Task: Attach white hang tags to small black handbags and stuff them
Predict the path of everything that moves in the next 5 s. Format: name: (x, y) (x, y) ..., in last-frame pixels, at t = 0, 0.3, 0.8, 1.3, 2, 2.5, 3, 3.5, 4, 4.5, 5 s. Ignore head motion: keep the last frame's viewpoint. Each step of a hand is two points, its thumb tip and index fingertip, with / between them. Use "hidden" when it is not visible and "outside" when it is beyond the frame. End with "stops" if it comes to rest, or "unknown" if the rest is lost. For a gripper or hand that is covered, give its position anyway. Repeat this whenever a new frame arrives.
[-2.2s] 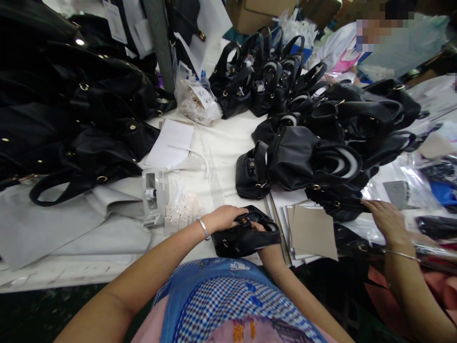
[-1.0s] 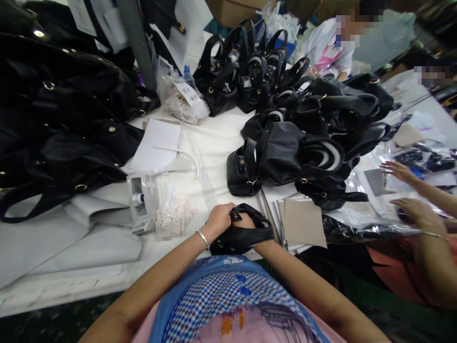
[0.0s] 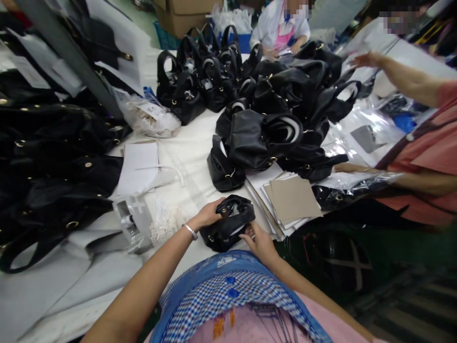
white hang tag: hidden hidden hidden hidden hidden (154, 246) (172, 264) (210, 286) (212, 250) hidden hidden
left hand: (226, 215)/(228, 198) (229, 214)/(231, 200) (236, 225)/(238, 208) (201, 206)/(207, 195) (154, 245)/(155, 238) (155, 249)/(157, 245) (169, 271)/(174, 266) (180, 273)/(180, 273) (202, 269)/(199, 269) (202, 228)/(206, 221) (204, 234)/(208, 227)
right hand: (241, 234)/(243, 221) (236, 232)/(237, 218) (239, 230)/(235, 237) (240, 245)/(245, 231) (193, 277)/(189, 275) (178, 268)/(176, 255) (174, 266)/(172, 257) (212, 267)/(211, 255) (212, 276)/(209, 276) (220, 252)/(220, 247) (211, 238)/(211, 237)

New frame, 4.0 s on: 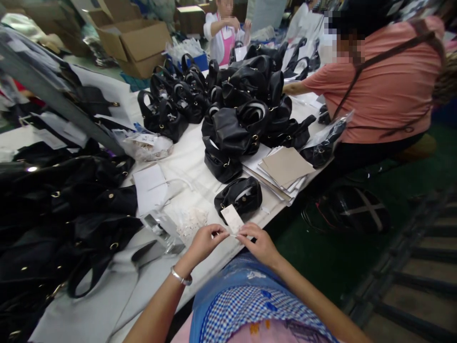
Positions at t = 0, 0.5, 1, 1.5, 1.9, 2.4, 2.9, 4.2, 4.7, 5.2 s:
white hang tag: (232, 219) hidden hidden hidden (233, 240) (237, 235) (239, 234) (231, 225) (232, 220) (232, 221)
left hand: (229, 234)/(228, 238) (219, 210)/(220, 205) (222, 213)/(223, 208) (219, 212)/(221, 212) (215, 209)/(221, 211) (227, 214)/(227, 211) (230, 217)/(232, 218) (226, 215)/(230, 215) (230, 217)/(233, 217) (229, 217)/(233, 217)
right hand: (239, 236)/(237, 239) (237, 214)/(237, 214) (228, 211)/(228, 213) (226, 215)/(224, 212) (231, 231)/(227, 221) (236, 221)/(235, 223) (236, 215)/(234, 217) (239, 214)/(239, 214) (236, 215)/(235, 214) (234, 215)/(234, 215)

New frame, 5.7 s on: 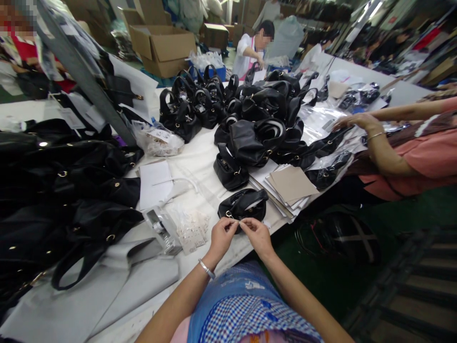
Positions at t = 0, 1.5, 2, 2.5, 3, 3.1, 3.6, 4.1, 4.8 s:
small black handbag: (243, 207) (243, 207) (245, 208) (251, 208) (253, 209) (254, 209) (258, 207) (259, 207) (263, 208)
white hang tag: (239, 230) (237, 227) (222, 227) (225, 229) (234, 234) (244, 241) (256, 208) stops
left hand: (237, 222)/(240, 224) (241, 228)/(245, 223) (225, 224)/(220, 217) (230, 228)/(222, 220) (241, 232)/(232, 232) (246, 232)/(242, 234) (252, 211)/(251, 209) (253, 210)/(256, 221) (249, 218)/(244, 215)
right hand: (241, 223)/(240, 223) (244, 223)/(241, 222) (242, 230)/(239, 225) (251, 223)/(246, 220) (255, 215)/(249, 206) (256, 214)/(250, 209) (266, 220)/(259, 220) (266, 220)/(258, 217) (260, 217)/(255, 213)

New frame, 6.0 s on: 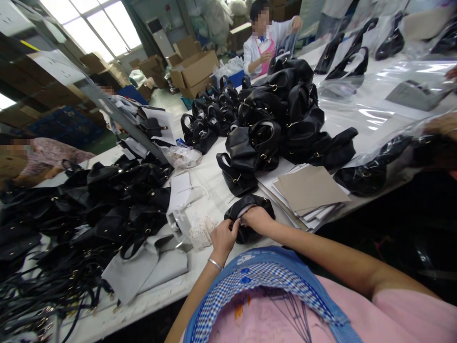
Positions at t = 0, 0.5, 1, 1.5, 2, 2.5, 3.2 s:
left hand: (238, 222)/(233, 228) (232, 224)/(229, 230) (237, 223)/(237, 234) (246, 224)/(252, 216) (250, 229)/(253, 212) (247, 231)/(248, 211) (245, 239)/(251, 217)
right hand: (246, 222)/(244, 217) (235, 214)/(233, 208) (248, 221)/(244, 221) (263, 225)/(254, 215) (259, 230)/(254, 215) (255, 229)/(250, 215) (254, 236)/(251, 223)

